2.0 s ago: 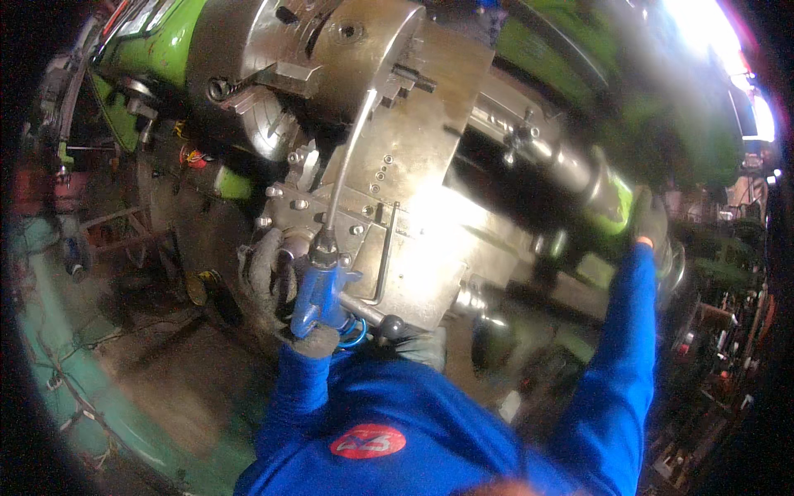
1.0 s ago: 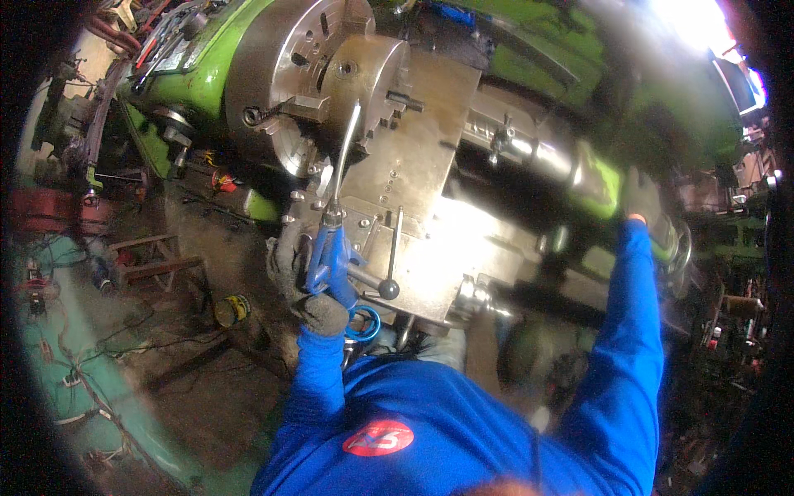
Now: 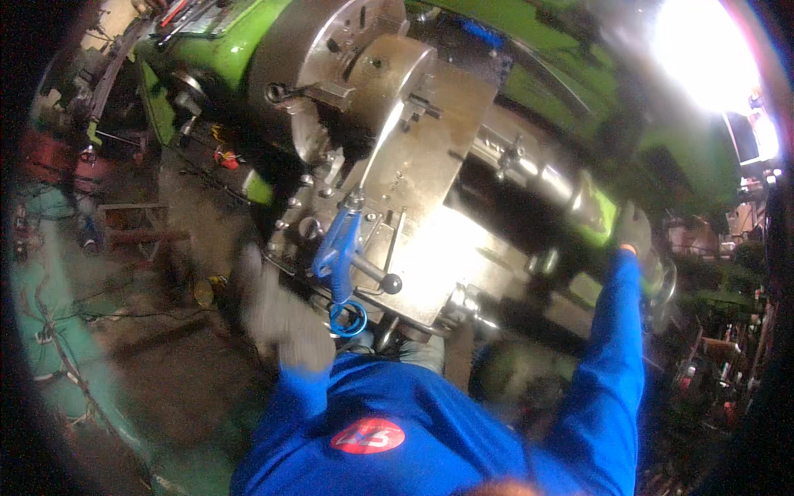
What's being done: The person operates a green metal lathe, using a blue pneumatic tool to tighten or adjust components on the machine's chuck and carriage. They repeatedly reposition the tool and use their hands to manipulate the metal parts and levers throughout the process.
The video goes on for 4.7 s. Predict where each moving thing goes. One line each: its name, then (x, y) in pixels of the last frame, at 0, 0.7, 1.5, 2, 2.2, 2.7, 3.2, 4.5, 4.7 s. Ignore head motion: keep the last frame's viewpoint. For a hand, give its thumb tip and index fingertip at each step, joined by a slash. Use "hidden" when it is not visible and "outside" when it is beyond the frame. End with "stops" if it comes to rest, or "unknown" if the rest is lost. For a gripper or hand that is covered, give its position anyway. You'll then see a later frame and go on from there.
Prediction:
left hand: (266, 249)/(287, 226) (494, 142)/(488, 143) (485, 137)/(486, 140) (488, 141)/(491, 145) (487, 142)/(488, 145) (486, 140)/(489, 145) (488, 142)/(490, 144) (479, 143)/(478, 147) (469, 169)/(468, 172)

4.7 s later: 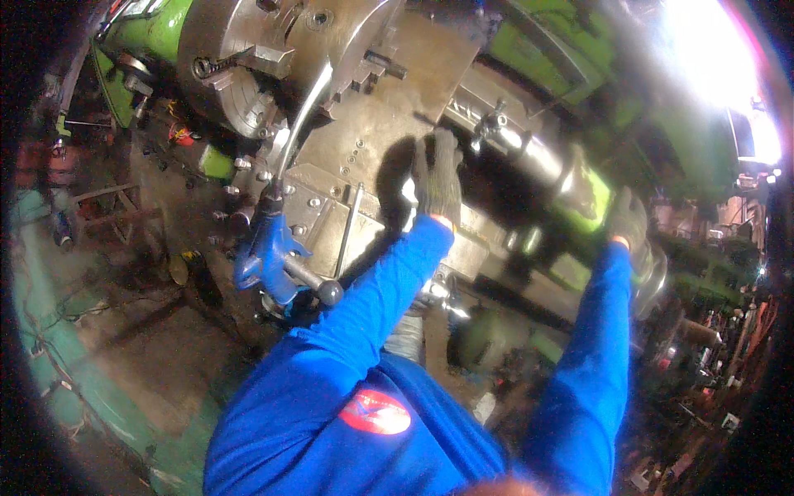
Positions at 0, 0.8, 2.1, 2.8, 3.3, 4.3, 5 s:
metal tailstock handwheel: (650, 278) (650, 278) (652, 280) (649, 280) (644, 274) (639, 264) (635, 270)
left hand: (440, 137)/(439, 139) (378, 295)/(367, 281) (255, 174)/(253, 164) (251, 175)/(246, 168) (244, 178)/(243, 169) (246, 174)/(243, 166) (158, 289)/(149, 263)
right hand: (626, 186)/(632, 196) (613, 179)/(613, 182) (670, 253)/(670, 242) (655, 262)/(656, 252) (651, 268)/(654, 257) (636, 274)/(643, 243) (634, 272)/(644, 249)

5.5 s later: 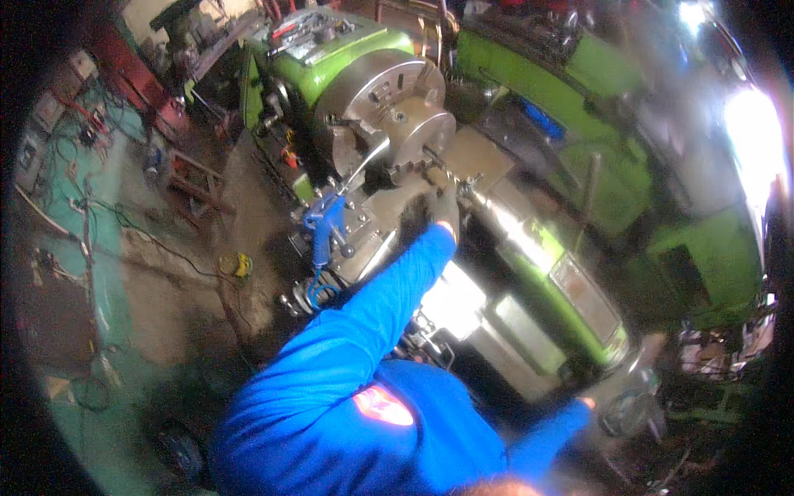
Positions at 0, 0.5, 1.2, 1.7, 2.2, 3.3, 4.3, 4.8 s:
left hand: (457, 184)/(451, 180) (466, 173)/(466, 178) (468, 176)/(464, 178) (465, 170)/(464, 175) (470, 171)/(467, 173) stops
right hand: (631, 375)/(642, 353) (633, 371)/(641, 353) (638, 360)/(640, 351) (633, 360)/(637, 352) (630, 360)/(636, 353) (633, 368)/(637, 361) (636, 356)/(639, 345) (635, 349)/(632, 342)

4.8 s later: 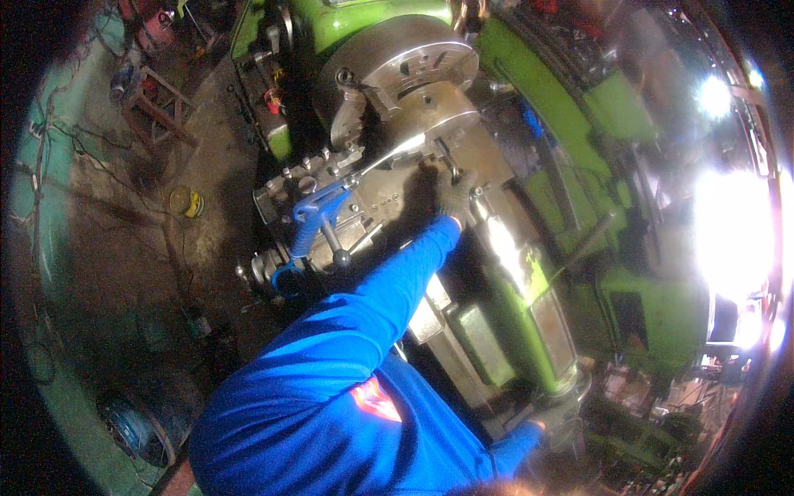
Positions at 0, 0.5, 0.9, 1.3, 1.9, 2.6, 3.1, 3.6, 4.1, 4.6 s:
metal tailstock handwheel: (563, 397) (567, 396) (569, 395) (568, 400) (568, 400) (576, 381) (572, 372) (568, 363) (570, 386) (582, 385)
left hand: (477, 172)/(465, 170) (449, 237)/(435, 219) (338, 271)/(331, 259) (338, 267)/(327, 257) (336, 313)/(331, 304) (372, 276)/(371, 256) (366, 275)/(369, 261) (374, 278)/(374, 265) (383, 277)/(380, 267) (381, 266)/(373, 263)
right hand: (588, 388)/(583, 377) (584, 393)/(590, 385) (577, 395)/(581, 392) (552, 409)/(556, 408) (334, 325)/(342, 298) (585, 361)/(592, 357) unknown

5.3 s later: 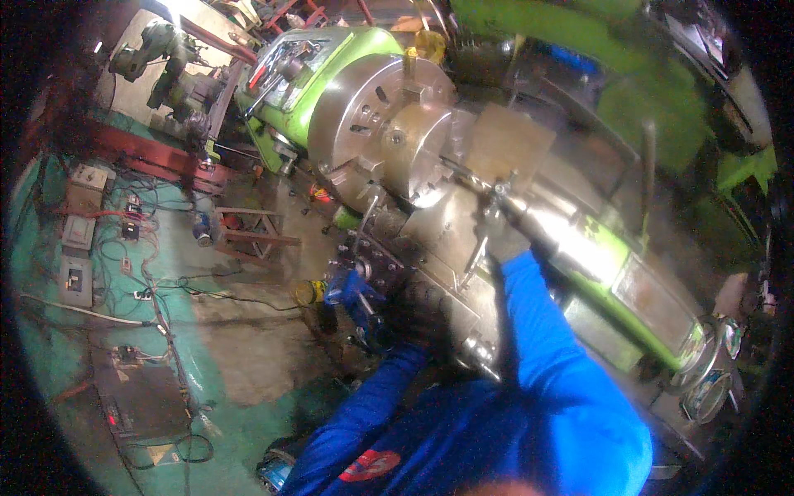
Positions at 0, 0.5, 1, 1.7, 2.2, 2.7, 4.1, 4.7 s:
left hand: (445, 304)/(439, 295) (438, 303)/(431, 290) (435, 303)/(427, 285) (436, 306)/(428, 290) (454, 284)/(446, 272) (477, 179)/(482, 180) (494, 191)/(491, 182) (494, 190)/(498, 179)
right hand: (503, 211)/(490, 206) (480, 225)/(481, 209) (481, 229)/(478, 215) (487, 213)/(479, 209) (485, 217)/(480, 212) (500, 218)/(503, 203) (502, 219)/(503, 206) (517, 245)/(515, 238)

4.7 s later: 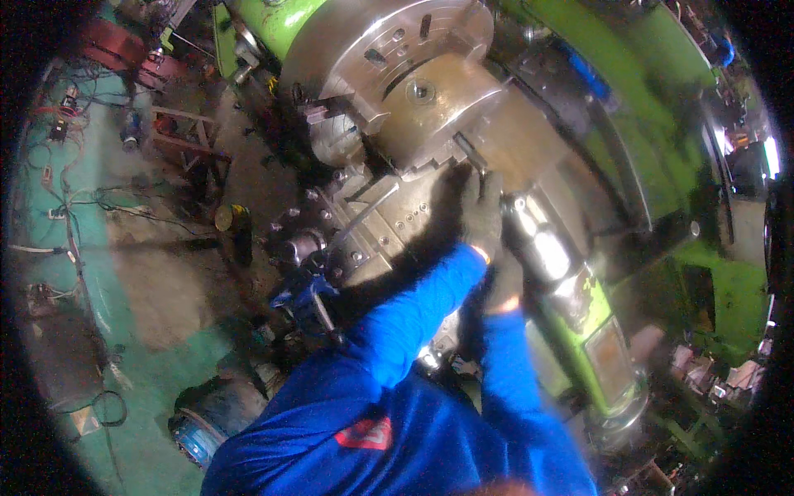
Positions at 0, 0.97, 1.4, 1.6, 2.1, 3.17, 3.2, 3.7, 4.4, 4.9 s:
right hand: (492, 250)/(490, 240) (639, 397)/(640, 403) (638, 398)/(639, 408) (639, 403)/(639, 415) (643, 400)/(640, 397) (642, 403)/(642, 388) stops

